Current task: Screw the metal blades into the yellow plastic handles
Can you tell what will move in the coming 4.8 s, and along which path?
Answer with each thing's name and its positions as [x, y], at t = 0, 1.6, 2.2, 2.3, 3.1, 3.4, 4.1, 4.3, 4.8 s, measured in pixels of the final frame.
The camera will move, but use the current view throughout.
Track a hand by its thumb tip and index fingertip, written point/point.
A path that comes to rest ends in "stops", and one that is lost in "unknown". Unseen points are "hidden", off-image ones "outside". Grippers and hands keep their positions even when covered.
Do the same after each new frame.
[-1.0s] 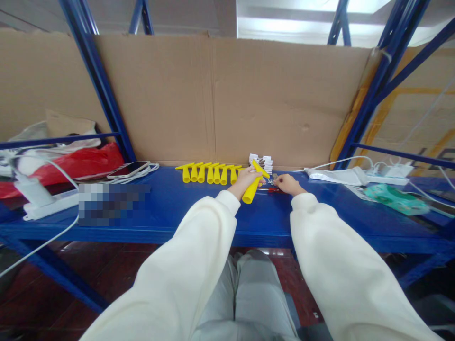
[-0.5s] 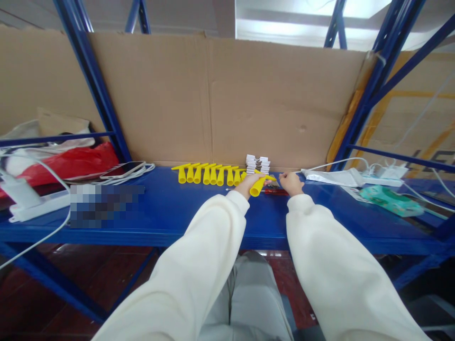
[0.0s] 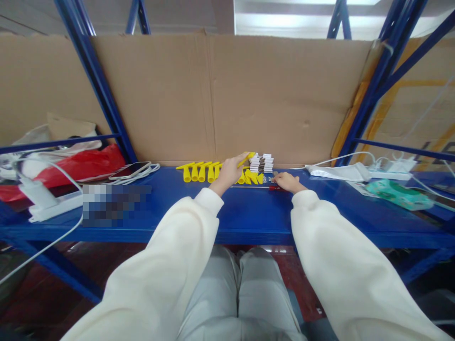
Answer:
yellow plastic T-shaped scraper handle: [240, 163] [233, 184] [232, 184] [232, 184] [232, 185] stops
left hand: [242, 166]/[251, 154] [238, 185]/[253, 180] [238, 184]/[253, 179] [238, 184]/[253, 179] [238, 184]/[253, 179] [238, 185]/[253, 179] [239, 187]/[257, 180] [241, 186]/[258, 179] [245, 184]/[257, 179]
right hand: [274, 178]/[269, 181] [260, 178]/[260, 184] [256, 180]/[257, 184] [256, 182]/[256, 185] [278, 177]/[282, 178] [275, 175]/[280, 176] [261, 178]/[249, 169] [261, 177]/[250, 172] [262, 177]/[253, 174]

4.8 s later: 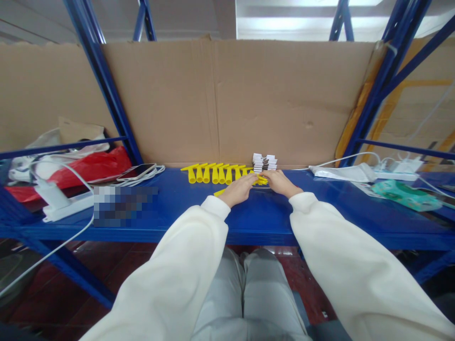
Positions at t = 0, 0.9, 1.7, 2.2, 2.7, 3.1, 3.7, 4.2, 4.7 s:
yellow plastic T-shaped scraper handle: [240, 187] [231, 182] [238, 181] [261, 171] [260, 166] [202, 154] [184, 175] stops
left hand: [250, 185]/[261, 179] [236, 180]/[247, 169] [244, 183]/[253, 166] [247, 182]/[251, 168] [246, 177]/[250, 164] [202, 162]/[199, 154] [186, 178]/[185, 176] [189, 182]/[186, 175] [189, 178]/[190, 171]
right hand: [266, 177]/[257, 175] [263, 174]/[262, 174] [253, 173]/[251, 171] [279, 164]/[280, 159] [283, 157]/[284, 158] [278, 161]/[280, 159] [274, 163]/[277, 160] [274, 164]/[275, 162] [274, 165]/[273, 165]

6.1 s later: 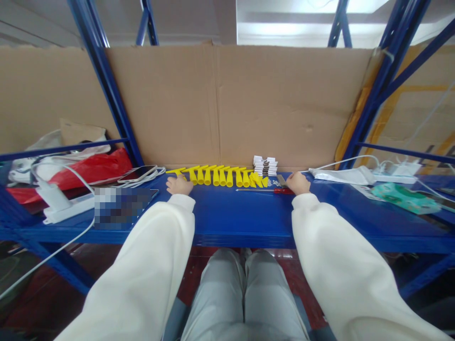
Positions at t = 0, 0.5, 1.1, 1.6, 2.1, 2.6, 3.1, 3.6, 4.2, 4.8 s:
yellow plastic T-shaped scraper handle: [179, 179] [180, 178] [180, 178] [179, 179] [188, 170] [248, 163] [251, 173] [236, 186] stops
left hand: [190, 182]/[183, 176] [192, 183]/[187, 176] [189, 184]/[186, 177] [184, 182]/[184, 178] [185, 174]/[185, 168] [230, 162]/[230, 161] [238, 178]/[242, 172] [246, 184]/[251, 176] [246, 186]/[252, 180] [246, 187]/[252, 181]
right hand: [287, 179]/[286, 180] [285, 179]/[284, 180] [284, 180]/[281, 180] [284, 179]/[280, 180] [283, 178]/[279, 180] [280, 163]/[272, 167] [274, 171]/[272, 167] [258, 180]/[254, 174] [283, 178]/[285, 181] [280, 180]/[286, 182]

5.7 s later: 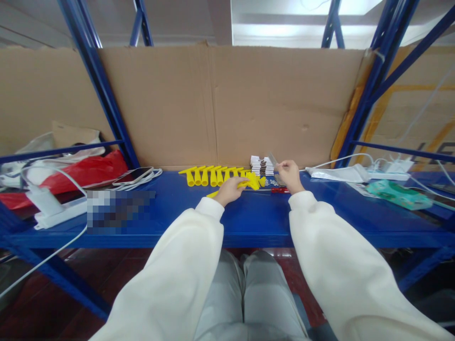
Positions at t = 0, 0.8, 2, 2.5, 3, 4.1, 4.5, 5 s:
flat metal blade: [274, 163] [253, 178] [255, 182] [256, 183] [262, 186] [252, 180] [246, 180] [246, 180]
left hand: [244, 187]/[249, 181] [240, 185]/[247, 177] [241, 188]/[254, 183] [239, 188]/[254, 182] [244, 190]/[260, 185] [242, 188]/[249, 180] [236, 189]/[245, 180] [236, 189]/[245, 180]
right hand: [276, 165]/[275, 168] [255, 186]/[256, 187] [251, 186]/[258, 187] [254, 187]/[258, 188] [253, 174]/[261, 181] [262, 182]/[260, 180] [258, 182]/[251, 178] [255, 183]/[252, 180]

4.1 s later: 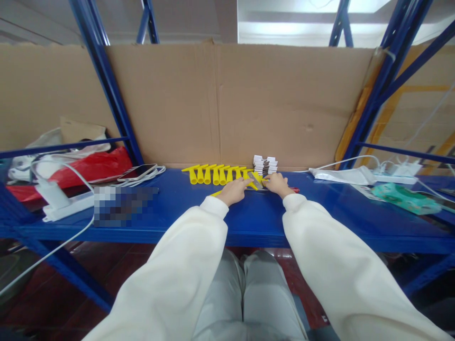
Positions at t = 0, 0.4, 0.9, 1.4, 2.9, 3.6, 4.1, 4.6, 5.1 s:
left hand: [244, 187]/[252, 179] [239, 188]/[247, 180] [238, 188]/[248, 180] [240, 188]/[249, 181] [244, 189]/[252, 184] [244, 190]/[252, 179] [244, 191]/[248, 171] [245, 190]/[248, 171] [245, 189]/[252, 170]
right hand: [265, 182]/[262, 180] [261, 182]/[253, 178] [258, 183]/[255, 180] [262, 182]/[258, 180] [265, 174]/[265, 175] [258, 176]/[261, 177] [253, 181]/[254, 182] [251, 181]/[255, 183] [252, 182]/[258, 176]

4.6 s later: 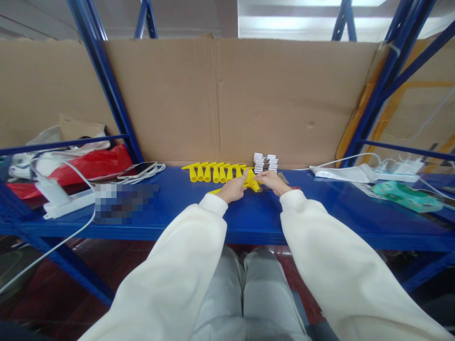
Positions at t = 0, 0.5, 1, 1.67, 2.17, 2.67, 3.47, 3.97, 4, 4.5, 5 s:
small yellow plastic clamp plate: [252, 179] [252, 180] [254, 184] [255, 184] [256, 186] [257, 186] [258, 187] [258, 187] [258, 187] [257, 183] [254, 186]
left hand: [245, 188]/[248, 169] [245, 187]/[252, 167] [245, 188]/[254, 180] [246, 188]/[254, 181] [248, 189]/[256, 183] [248, 189]/[257, 184] [249, 190]/[260, 186] [248, 190]/[259, 187] [249, 190]/[259, 187] [248, 187]/[256, 182] [245, 187]/[254, 179]
right hand: [251, 179]/[255, 181] [253, 179]/[258, 173] [276, 176]/[272, 173] [274, 184]/[268, 184] [271, 184]/[270, 183] unknown

